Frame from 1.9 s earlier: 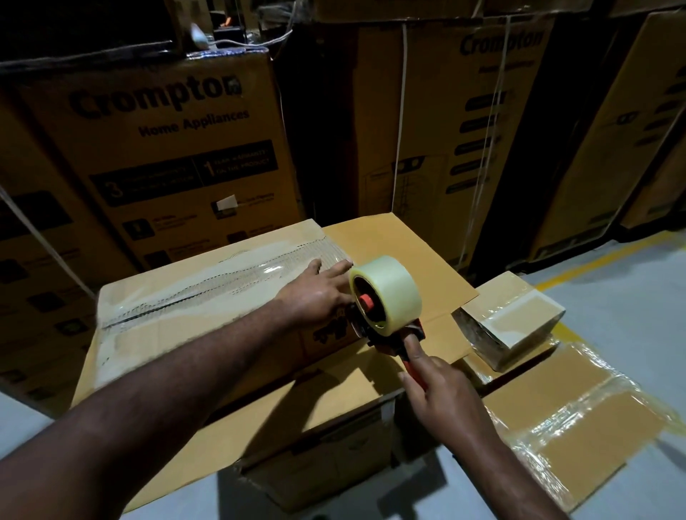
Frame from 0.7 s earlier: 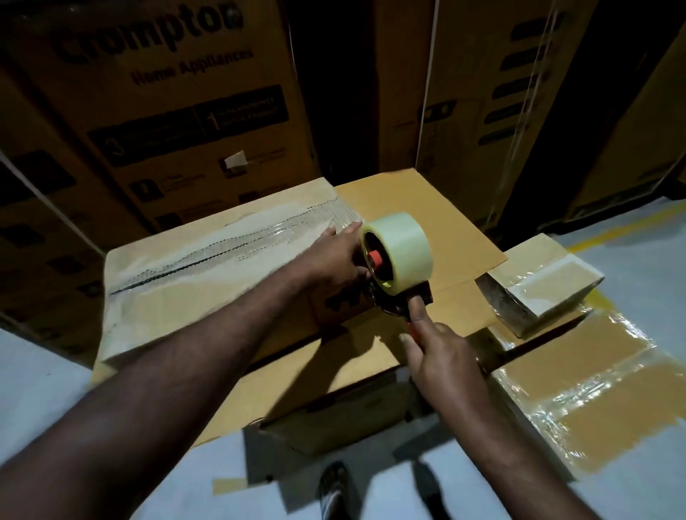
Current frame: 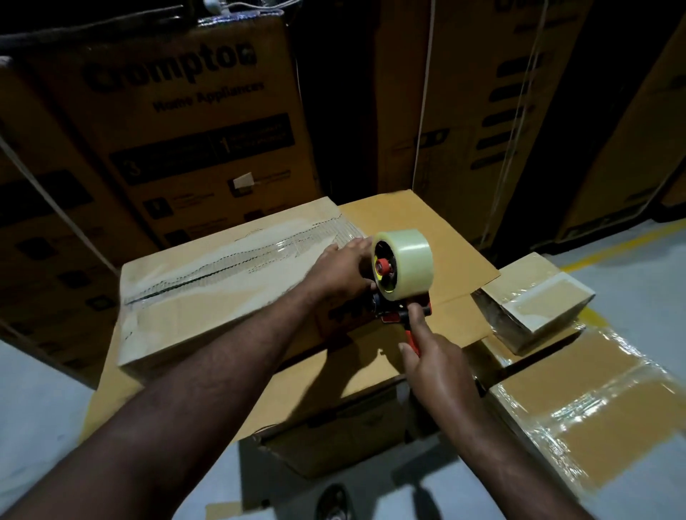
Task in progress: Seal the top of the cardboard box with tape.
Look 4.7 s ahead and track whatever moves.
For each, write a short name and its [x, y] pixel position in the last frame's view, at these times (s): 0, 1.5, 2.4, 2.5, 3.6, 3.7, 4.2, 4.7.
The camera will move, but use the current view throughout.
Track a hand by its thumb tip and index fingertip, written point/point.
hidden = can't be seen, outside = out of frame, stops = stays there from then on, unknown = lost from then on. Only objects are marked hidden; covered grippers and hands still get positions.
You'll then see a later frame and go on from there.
red and black tape dispenser with clear tape roll: [403, 292] [463, 286] [368, 255] [367, 256] [348, 252] stops
left hand: [375, 284]/[376, 239] [369, 256]/[357, 250] [319, 239]/[317, 216] [320, 237]/[303, 202] [300, 192]/[285, 213] [298, 195]/[287, 216] [295, 196]/[292, 209] [288, 193]/[287, 204]
right hand: [401, 341]/[415, 295] [452, 303]/[461, 288] [354, 274]/[368, 256] [354, 277]/[370, 261] [292, 242]/[301, 209] [291, 230]/[301, 209] [297, 220]/[298, 225] [315, 264]/[317, 271]

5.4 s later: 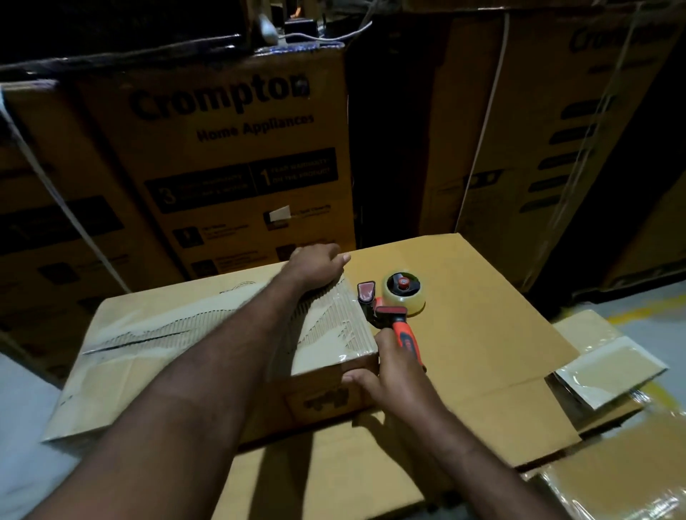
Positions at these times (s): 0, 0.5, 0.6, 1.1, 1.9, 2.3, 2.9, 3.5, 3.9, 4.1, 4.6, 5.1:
cardboard box with torn, whitish top: [220, 352] [220, 352] [220, 352] [227, 356] [196, 349] [213, 358] [198, 347] [191, 349] [191, 349] [191, 349] [191, 349] [169, 342]
left hand: [347, 254]/[336, 249] [253, 283]/[240, 270] [211, 302]/[194, 294] [70, 374]/[79, 404] [129, 453]/[116, 449] [189, 465]/[167, 463] [141, 433]/[142, 399] [141, 445]/[148, 415] [139, 445]/[147, 416] [165, 443]/[148, 414] [188, 456]/[116, 405] [103, 371]/[107, 374]
right hand: [345, 369]/[370, 345] [363, 359]/[368, 321] [359, 336]/[367, 299] [314, 314]/[326, 280] [298, 228]/[274, 222] [285, 244]/[280, 227] [246, 344]/[244, 318] [183, 459]/[182, 435] [290, 414]/[270, 395] [282, 403]/[284, 399] [257, 386]/[285, 370] [233, 349]/[230, 329]

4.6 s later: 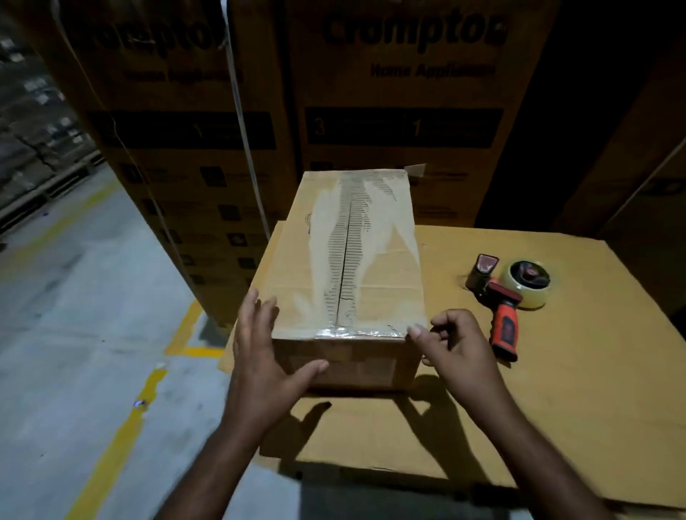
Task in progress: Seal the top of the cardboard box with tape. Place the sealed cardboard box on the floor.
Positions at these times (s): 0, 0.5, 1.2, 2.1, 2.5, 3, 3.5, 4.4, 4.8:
cardboard box with torn, whitish top: [347, 273] [333, 260] [647, 170] outside outside outside outside outside hidden
left hand: [324, 363]/[278, 298] [280, 267]/[276, 271] [556, 167]/[525, 173] outside outside outside outside [685, 411]/[644, 390] outside
right hand: [408, 325]/[429, 320] [392, 285]/[386, 266] outside outside outside outside outside outside outside

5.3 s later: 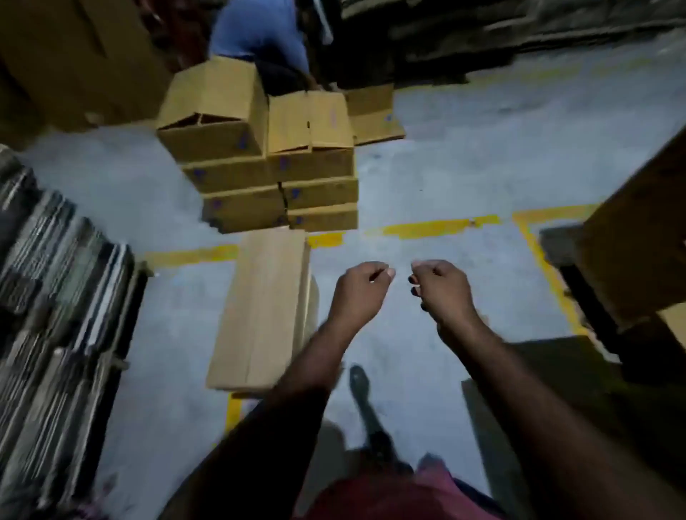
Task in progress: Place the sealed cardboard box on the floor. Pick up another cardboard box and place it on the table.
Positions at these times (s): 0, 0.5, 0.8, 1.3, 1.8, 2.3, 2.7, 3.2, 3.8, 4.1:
long plain cardboard box: [263, 311] [263, 311] [263, 311] [259, 302] [268, 303] [296, 259] [415, 213] outside outside outside
left hand: [392, 271]/[393, 278] [247, 319]/[249, 330] [242, 330]/[237, 341] [234, 309]/[225, 318] [237, 286]/[227, 297] [255, 218]/[237, 223] [385, 135]/[358, 129] outside outside outside
right hand: [412, 262]/[407, 275] [293, 300]/[302, 307] [279, 321]/[289, 330] [281, 296]/[295, 300] [294, 286]/[301, 292] [316, 220]/[333, 231] [477, 158]/[499, 186] outside outside outside

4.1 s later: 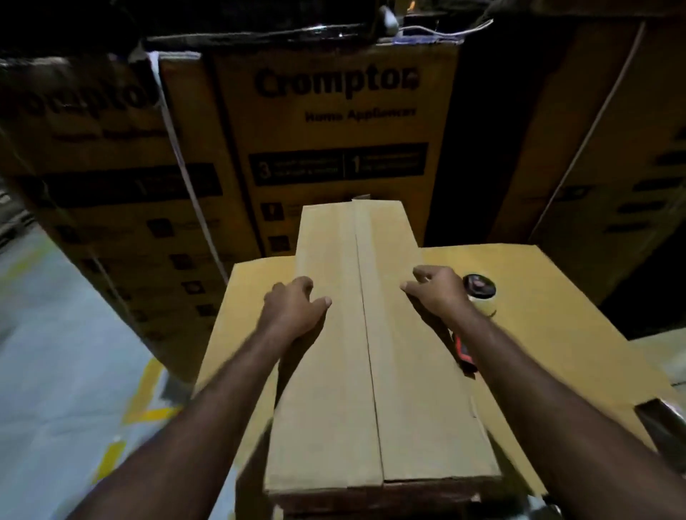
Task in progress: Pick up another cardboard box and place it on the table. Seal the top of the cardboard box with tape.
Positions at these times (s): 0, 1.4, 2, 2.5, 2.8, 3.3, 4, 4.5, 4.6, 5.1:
red and black tape dispenser with clear tape roll: [474, 311] [476, 228] [444, 237] [433, 230] [436, 236] [415, 220] [383, 206] [374, 204] [376, 210] [373, 215]
long plain cardboard box: [367, 338] [411, 338] [404, 334] [407, 319] stops
left hand: [330, 294]/[309, 282] [357, 300]/[334, 283] [389, 355]/[381, 320] [353, 228]/[385, 257] [375, 236]/[398, 257] [357, 256]/[367, 250] [345, 226]/[348, 227] [335, 203]/[340, 195] [331, 198]/[332, 187] [332, 206]/[335, 197]
right hand: [401, 281]/[414, 271] [470, 240]/[460, 253] [441, 257]/[439, 269] [440, 270]/[444, 257] [454, 284]/[455, 253] [429, 269]/[438, 242] [392, 246]/[406, 220] [379, 237]/[393, 218] [382, 242]/[391, 227] [379, 247]/[392, 230]

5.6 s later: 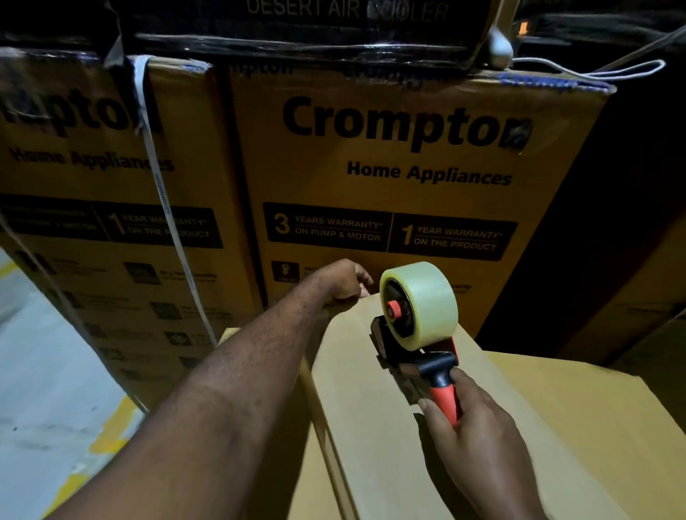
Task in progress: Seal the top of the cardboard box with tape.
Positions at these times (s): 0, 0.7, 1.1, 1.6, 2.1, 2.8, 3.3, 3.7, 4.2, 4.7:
red and black tape dispenser with clear tape roll: [418, 339] [415, 328] [437, 371] [435, 373] [479, 450] [517, 489] outside outside outside hidden
left hand: [366, 291]/[370, 281] [373, 294]/[358, 311] [375, 295]/[359, 309] [389, 332]/[366, 297] [391, 329]/[363, 295] outside outside outside outside outside
right hand: [422, 392]/[448, 356] [421, 379]/[437, 368] [444, 435]/[465, 411] [448, 439]/[460, 373] outside/[521, 451] outside/[539, 480] outside outside unknown

